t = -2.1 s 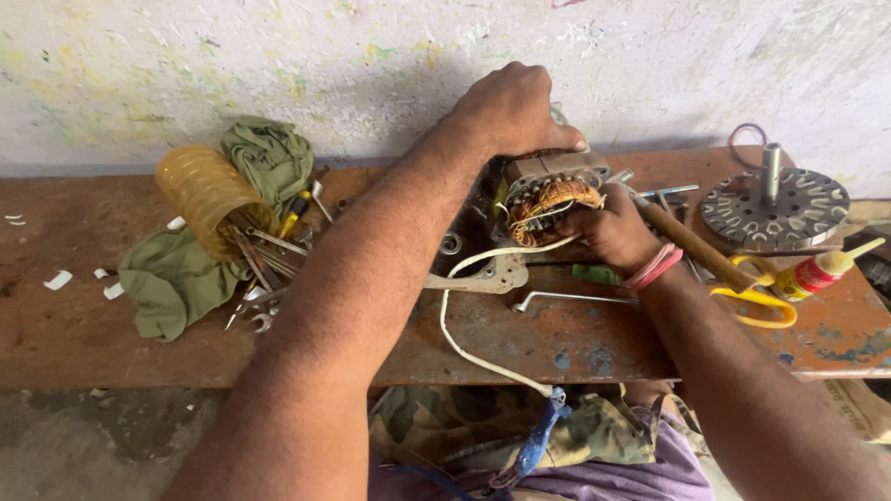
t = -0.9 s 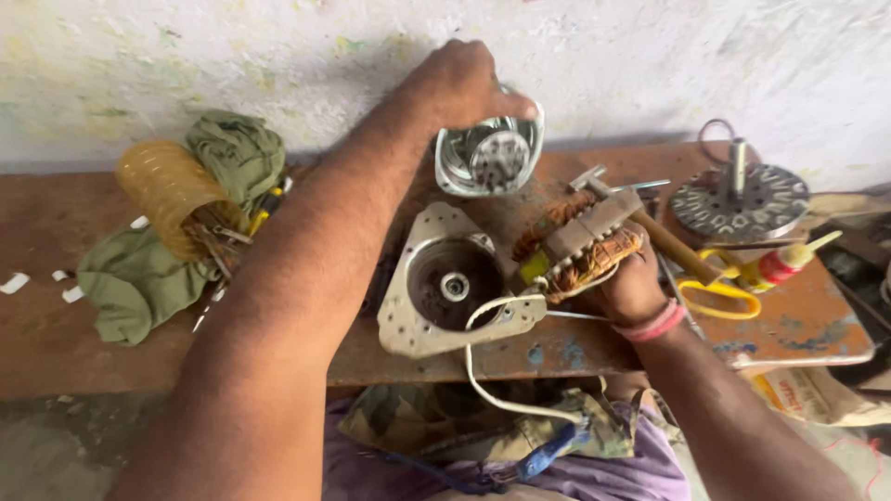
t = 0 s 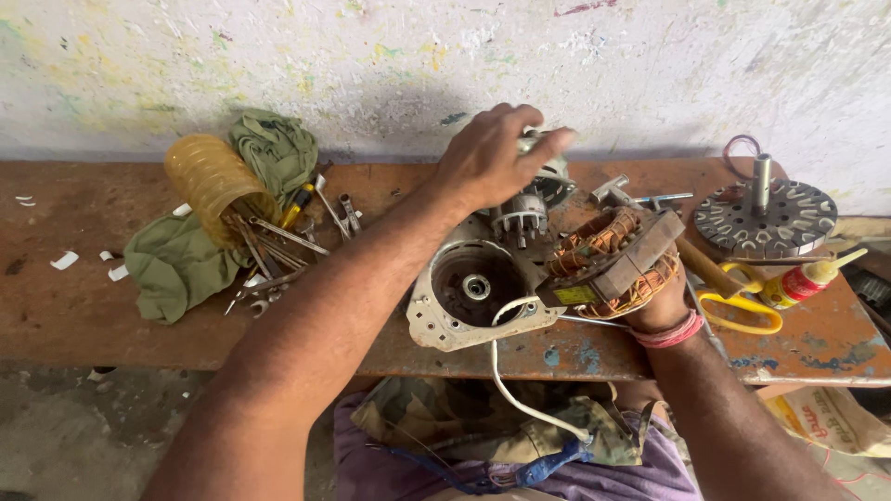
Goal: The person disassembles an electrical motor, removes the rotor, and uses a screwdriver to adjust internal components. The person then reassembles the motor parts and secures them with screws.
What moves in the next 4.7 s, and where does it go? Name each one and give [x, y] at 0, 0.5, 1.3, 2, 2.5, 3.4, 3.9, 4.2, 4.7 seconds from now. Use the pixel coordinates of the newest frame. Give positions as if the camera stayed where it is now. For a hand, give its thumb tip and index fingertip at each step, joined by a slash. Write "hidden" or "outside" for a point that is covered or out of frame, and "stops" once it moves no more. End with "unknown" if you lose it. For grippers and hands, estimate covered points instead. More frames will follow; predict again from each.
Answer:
copper-wound motor stator: [615, 263] [609, 265] [609, 270] [535, 273] [380, 197] [373, 188] [377, 166] [384, 188] [388, 198]
rotor assembly with housing and rusty shaft coupling: [526, 188] [491, 203] [491, 203] [491, 203] [491, 203] [491, 203] [491, 203] [493, 231] [515, 248]
flanged metal motor end cover: [475, 288] [472, 288] [465, 294] [410, 309] [327, 251] [365, 234] [341, 222] stops
left hand: [565, 138]/[536, 123] [454, 274]/[421, 245] [431, 276]/[431, 268] [377, 296]/[384, 285] [290, 225]/[296, 223] [328, 140]/[352, 166] [401, 213]/[372, 184] [412, 265]/[396, 197] [411, 271]/[395, 201]
right hand: [620, 243]/[614, 217] [626, 234]/[607, 217] [633, 241]/[603, 227] [551, 266]/[569, 216] [444, 177]/[420, 163] [398, 161]/[391, 133] [436, 219]/[446, 168] [480, 240]/[493, 195] [508, 263]/[524, 219]

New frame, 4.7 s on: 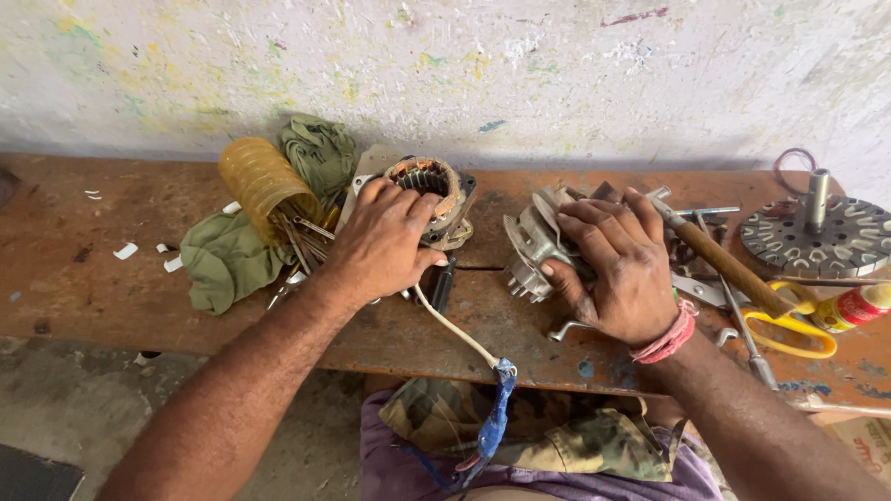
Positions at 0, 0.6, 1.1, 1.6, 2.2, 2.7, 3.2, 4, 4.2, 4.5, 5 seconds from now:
rotor assembly with housing and rusty shaft coupling: [557, 242] [567, 241] [565, 246] [577, 247] [570, 202] [556, 212] [557, 203] [557, 189] stops
left hand: [444, 267]/[432, 197] [441, 263]/[426, 194] [539, 336]/[519, 260] [562, 314]/[549, 247] [549, 262]/[527, 187] [560, 263]/[548, 204] [533, 246]/[515, 177] [528, 211]/[518, 158] stops
right hand: [543, 262]/[562, 219] [553, 278]/[576, 233] [612, 241]/[623, 209] [606, 260]/[633, 198] [629, 196]/[625, 175] [612, 231]/[607, 205] [606, 220]/[610, 210] [629, 199]/[623, 203] [605, 227]/[599, 213] [609, 239]/[626, 195] [600, 245]/[627, 159]

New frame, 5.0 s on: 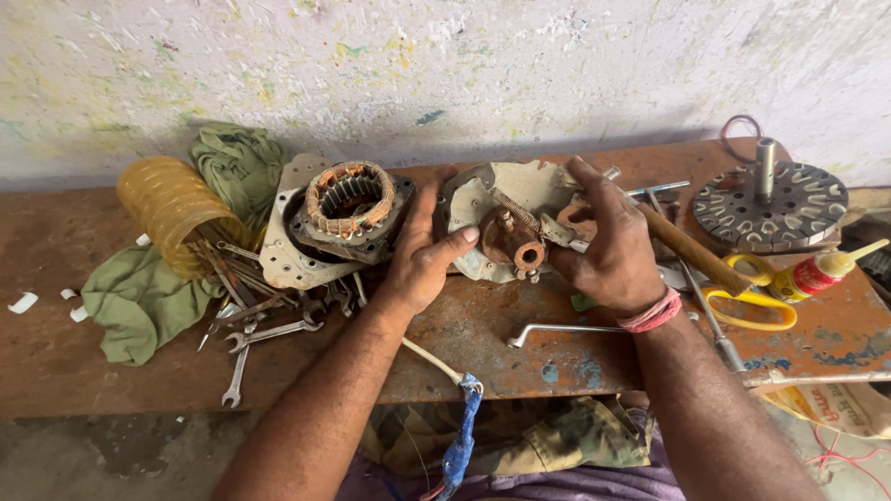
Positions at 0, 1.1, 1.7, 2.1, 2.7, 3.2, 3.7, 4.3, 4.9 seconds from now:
left hand: [472, 232]/[455, 168] [480, 227]/[457, 165] [480, 224]/[461, 166] [482, 212]/[475, 153] [501, 188]/[517, 145] [503, 191]/[511, 144] [512, 193]/[513, 153] [502, 201]/[510, 155] [509, 206]/[507, 174]
right hand: [558, 254]/[577, 162] [549, 213]/[552, 202] [503, 207]/[518, 204] [514, 197]/[524, 197] [531, 190]/[533, 203] [516, 180]/[520, 208] [518, 179]/[525, 212] [592, 138]/[579, 148] [544, 178]/[543, 176]

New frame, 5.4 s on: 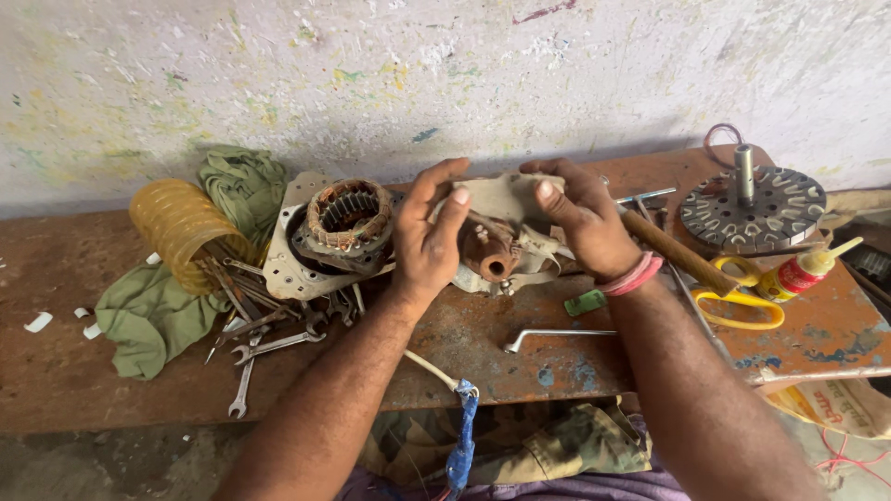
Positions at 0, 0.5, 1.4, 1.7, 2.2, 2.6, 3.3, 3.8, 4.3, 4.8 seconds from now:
rotor assembly with housing and rusty shaft coupling: [504, 232] [501, 225] [516, 241] [514, 240] [512, 245] [512, 244] [508, 247] [509, 246] [514, 248] [516, 253]
left hand: [461, 195]/[463, 167] [439, 207]/[455, 180] [503, 282]/[495, 252] [496, 270]/[485, 250] [527, 316]/[455, 195] [529, 315]/[473, 198] [530, 313]/[472, 207] [527, 312]/[470, 211] [521, 310]/[468, 200] [493, 306]/[478, 279]
right hand: [542, 187]/[524, 172] [566, 189]/[540, 140] [535, 254]/[523, 189] [535, 253]/[519, 190] [537, 279]/[517, 197] [529, 270]/[529, 194] [522, 253]/[533, 195] [519, 238]/[530, 195] [532, 257]/[536, 199] [546, 259]/[550, 204]

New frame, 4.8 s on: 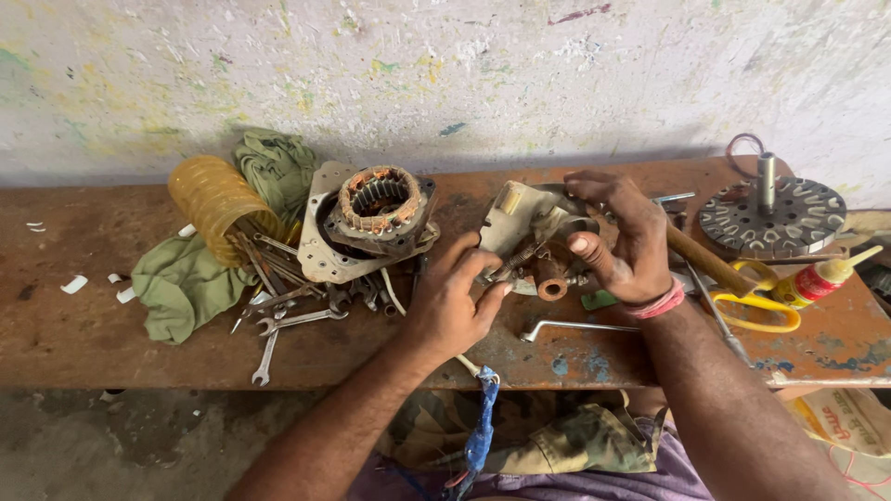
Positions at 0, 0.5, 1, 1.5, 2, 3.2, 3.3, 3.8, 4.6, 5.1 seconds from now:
rotor assembly with housing and rusty shaft coupling: [536, 238] [534, 235] [548, 231] [555, 234] [536, 215] [559, 193] [561, 191] [572, 185] [567, 192] [566, 192]
left hand: [510, 289]/[497, 263] [506, 273]/[494, 256] [564, 243]/[499, 168] [560, 241]/[510, 205] [518, 173]/[476, 194] [559, 239]/[535, 157] [571, 235]/[537, 155] [565, 168]/[540, 170] [538, 146]/[530, 145] [543, 140]/[535, 146]
right hand: [566, 242]/[573, 191] [556, 235]/[558, 186] [582, 212]/[568, 176] [568, 226]/[565, 177] [595, 214]/[577, 162] [579, 231]/[585, 158] [596, 203]/[588, 161] [597, 189]/[590, 156] [525, 105]/[541, 108] [537, 97]/[547, 98]

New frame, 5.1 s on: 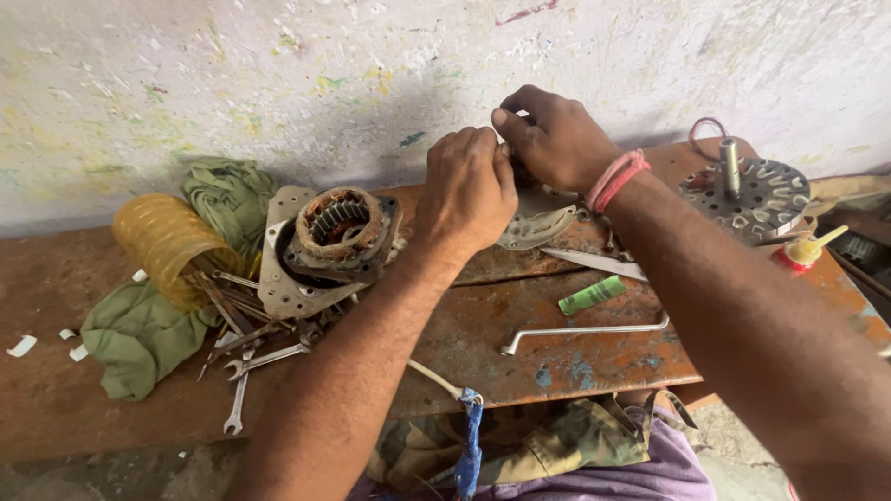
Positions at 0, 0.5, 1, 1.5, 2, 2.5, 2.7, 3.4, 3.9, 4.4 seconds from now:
rotor assembly with housing and rusty shaft coupling: [533, 203] [535, 203] [532, 203] [536, 200] [509, 203] [498, 227] [507, 245] [522, 244] [531, 227] [527, 224]
left hand: [505, 153]/[497, 159] [502, 150]/[500, 162] [502, 147]/[500, 160] [500, 148]/[498, 159] [517, 227]/[466, 175] [512, 283]/[433, 221] [506, 271]/[452, 210] [524, 287]/[505, 215] [570, 267]/[545, 249] [564, 255]/[542, 232]
right hand: [494, 110]/[505, 110] [502, 108]/[511, 118] [502, 108]/[511, 116] [495, 101]/[507, 105] [544, 235]/[552, 194] [540, 232]/[527, 187] [553, 238]/[532, 191] [579, 267]/[591, 233] [580, 283]/[584, 244] [580, 258]/[581, 238]

